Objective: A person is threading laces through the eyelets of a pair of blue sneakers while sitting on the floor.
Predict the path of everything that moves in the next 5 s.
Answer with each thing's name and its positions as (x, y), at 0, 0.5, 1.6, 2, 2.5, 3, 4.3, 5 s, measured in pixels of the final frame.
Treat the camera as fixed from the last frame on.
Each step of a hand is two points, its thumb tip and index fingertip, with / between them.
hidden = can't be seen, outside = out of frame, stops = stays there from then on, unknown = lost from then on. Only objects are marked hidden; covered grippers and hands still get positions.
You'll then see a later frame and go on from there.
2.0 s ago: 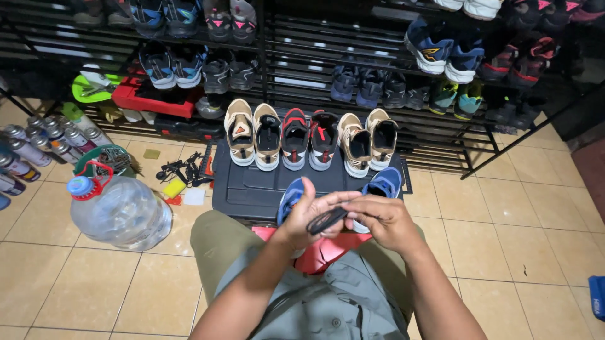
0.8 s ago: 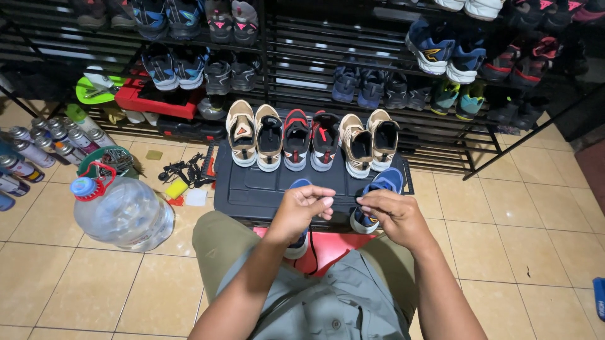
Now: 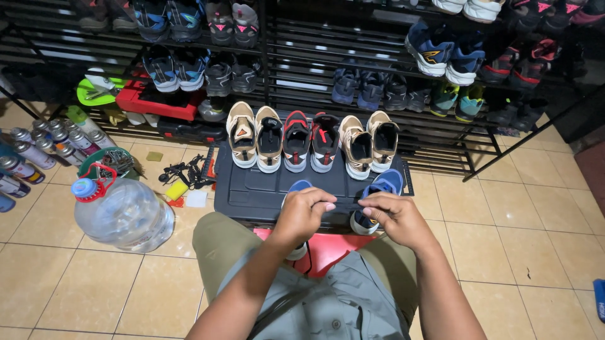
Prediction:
black shoelace: (347, 206) (376, 255) (342, 238) (337, 214) (344, 221) (331, 206) (344, 205) (331, 225)
left hand: (331, 201)/(336, 201) (361, 234)/(362, 235) (341, 227)/(335, 240) (322, 211)/(326, 221) (332, 226)/(331, 229) (323, 206)/(322, 203) (329, 207)/(331, 203) (336, 226)/(339, 224)
right hand: (366, 208)/(358, 205) (342, 246)/(329, 190) (340, 229)/(331, 230) (347, 220)/(341, 221) (345, 206)/(338, 204) (334, 236)/(334, 244) (338, 210)/(336, 201) (349, 203)/(348, 209)

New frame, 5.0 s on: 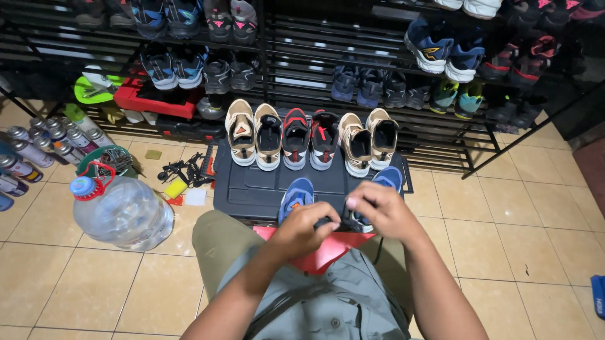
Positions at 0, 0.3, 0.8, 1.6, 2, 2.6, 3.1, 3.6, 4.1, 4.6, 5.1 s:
black shoelace: (331, 223) (336, 212) (338, 203) (336, 211) (331, 208) (324, 216) (334, 214) (325, 224) (337, 215) (324, 228) (339, 218)
left hand: (336, 224)/(339, 222) (329, 211)/(338, 205) (329, 211)/(332, 200) (328, 213)/(335, 204) (320, 214)/(322, 202) (317, 215)/(320, 208) (324, 218)/(328, 207) (318, 224)/(322, 221) (327, 218)/(332, 208) (325, 230)/(330, 224) (326, 221)/(331, 211)
right hand: (349, 201)/(347, 207) (335, 223)/(331, 209) (335, 209)/(337, 211) (338, 217)/(330, 197) (329, 210)/(326, 206) (335, 226)/(332, 228) (327, 230)/(322, 200) (330, 225)/(328, 230) (326, 225)/(320, 201) (331, 229)/(327, 234) (328, 233)/(320, 212)

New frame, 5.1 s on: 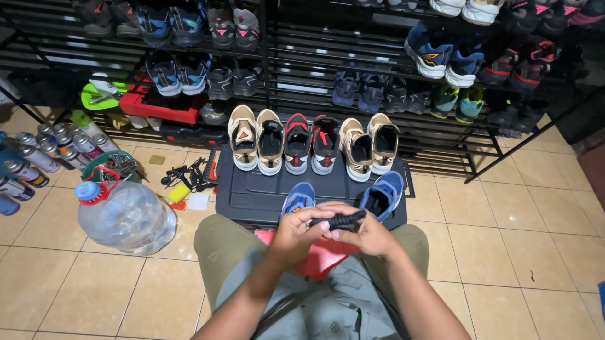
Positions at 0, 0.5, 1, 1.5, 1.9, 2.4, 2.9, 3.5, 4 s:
black shoelace: (339, 220) (323, 225) (333, 206) (329, 201) (328, 201) (330, 203) (326, 202) (317, 210) (306, 217)
left hand: (327, 224)/(331, 213) (318, 224)/(325, 215) (322, 213)/(325, 203) (321, 213)/(318, 205) (322, 215)/(322, 205) (320, 216)/(326, 210) (317, 215)/(321, 214) (321, 219)/(318, 219) (320, 230)/(311, 217)
right hand: (329, 235)/(321, 214) (329, 241)/(324, 242) (329, 217)/(331, 218) (333, 213)/(331, 211) (332, 212)/(329, 207) (328, 216)/(327, 212) (324, 222)/(322, 218) (320, 238)/(321, 218) (332, 248)/(326, 236)

